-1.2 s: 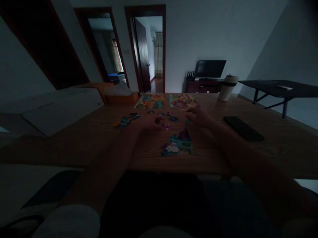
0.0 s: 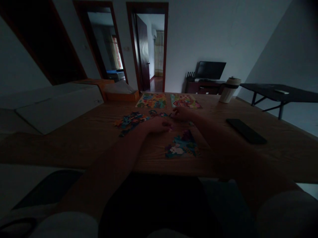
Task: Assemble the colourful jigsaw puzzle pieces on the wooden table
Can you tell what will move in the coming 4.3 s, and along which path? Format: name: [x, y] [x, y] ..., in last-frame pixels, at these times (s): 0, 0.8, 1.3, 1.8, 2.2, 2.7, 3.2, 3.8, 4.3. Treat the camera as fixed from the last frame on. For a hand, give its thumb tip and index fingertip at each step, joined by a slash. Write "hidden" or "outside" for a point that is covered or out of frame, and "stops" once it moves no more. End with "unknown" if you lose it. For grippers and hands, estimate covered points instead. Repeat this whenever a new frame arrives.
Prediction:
blue edge puzzle piece: [172, 115] [182, 119] stops
right hand: [173, 119]/[173, 115] [187, 123]/[182, 120] [185, 125]/[181, 123] [185, 128]/[181, 127] [186, 128]/[182, 128] [190, 120]/[185, 120] [185, 129]/[183, 123] [187, 122]/[185, 121] [184, 128]/[181, 129]

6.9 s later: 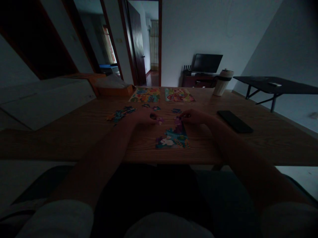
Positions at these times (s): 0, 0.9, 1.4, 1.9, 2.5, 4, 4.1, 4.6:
blue edge puzzle piece: [176, 110] [176, 110] [176, 110] [176, 110] [176, 110] [166, 116] stops
right hand: [181, 120]/[177, 119] [180, 121]/[176, 121] [180, 121]/[176, 122] [180, 113]/[178, 111] [176, 114]/[178, 112] [168, 117]/[169, 117] [168, 118]/[169, 118] [187, 109]/[185, 109]

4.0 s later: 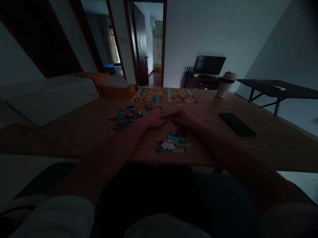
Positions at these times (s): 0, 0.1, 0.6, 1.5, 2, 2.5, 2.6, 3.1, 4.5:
left hand: [168, 121]/[169, 118] [169, 122]/[170, 120] [170, 125]/[170, 120] [144, 107]/[143, 105] [161, 115]/[160, 111] [159, 117]/[157, 110] [158, 117]/[158, 109] [163, 113]/[164, 106] unknown
right hand: [170, 118]/[170, 118] [170, 119]/[171, 118] [189, 111]/[187, 111] [192, 119]/[190, 118] stops

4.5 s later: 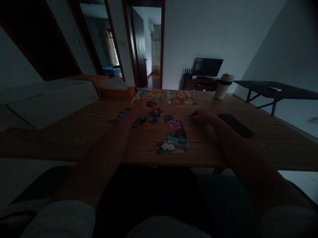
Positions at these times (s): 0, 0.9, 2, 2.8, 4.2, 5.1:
teal and white puzzle piece: hidden hidden [142, 116] [164, 129] [163, 136] [163, 136]
right hand: [191, 119]/[191, 120] [190, 120]/[188, 119] [190, 120]/[189, 119] [168, 130]/[165, 129] [167, 136]/[166, 137] [165, 143]/[162, 137]

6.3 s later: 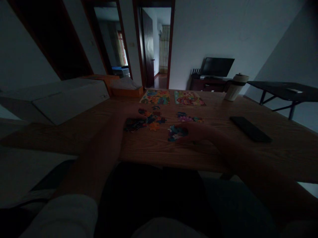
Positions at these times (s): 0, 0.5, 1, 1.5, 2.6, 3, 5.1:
dark teal edge puzzle piece: [156, 108] [156, 108] [156, 108] [156, 108] [156, 108] [162, 105] [173, 115]
left hand: [146, 118]/[146, 113] [151, 117]/[151, 114] [150, 111]/[151, 112] [153, 111]/[153, 112] [158, 110]/[156, 103] [163, 109]/[161, 104] [168, 109]/[168, 104]
right hand: [177, 143]/[174, 130] [177, 143]/[175, 131] [177, 143]/[174, 130] [177, 145]/[174, 133] [183, 119]/[182, 117] [178, 123]/[178, 116] [200, 123]/[199, 121]

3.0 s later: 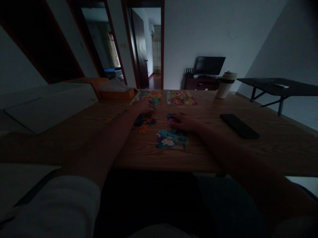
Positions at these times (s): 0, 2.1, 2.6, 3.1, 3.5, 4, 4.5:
dark teal edge puzzle piece: [153, 107] [164, 116] [164, 116] [164, 116] [164, 116] [164, 116] hidden
magenta and orange puzzle piece: hidden hidden [146, 125] [149, 120] [153, 118] [158, 120] [170, 122]
left hand: [154, 111]/[153, 105] [159, 110]/[159, 105] [145, 130]/[148, 121] [151, 127]/[147, 128] [154, 113]/[151, 120] [160, 119]/[159, 122] [176, 119]/[173, 123]
right hand: [169, 125]/[170, 117] [192, 123]/[192, 121] [191, 117]/[192, 117] stops

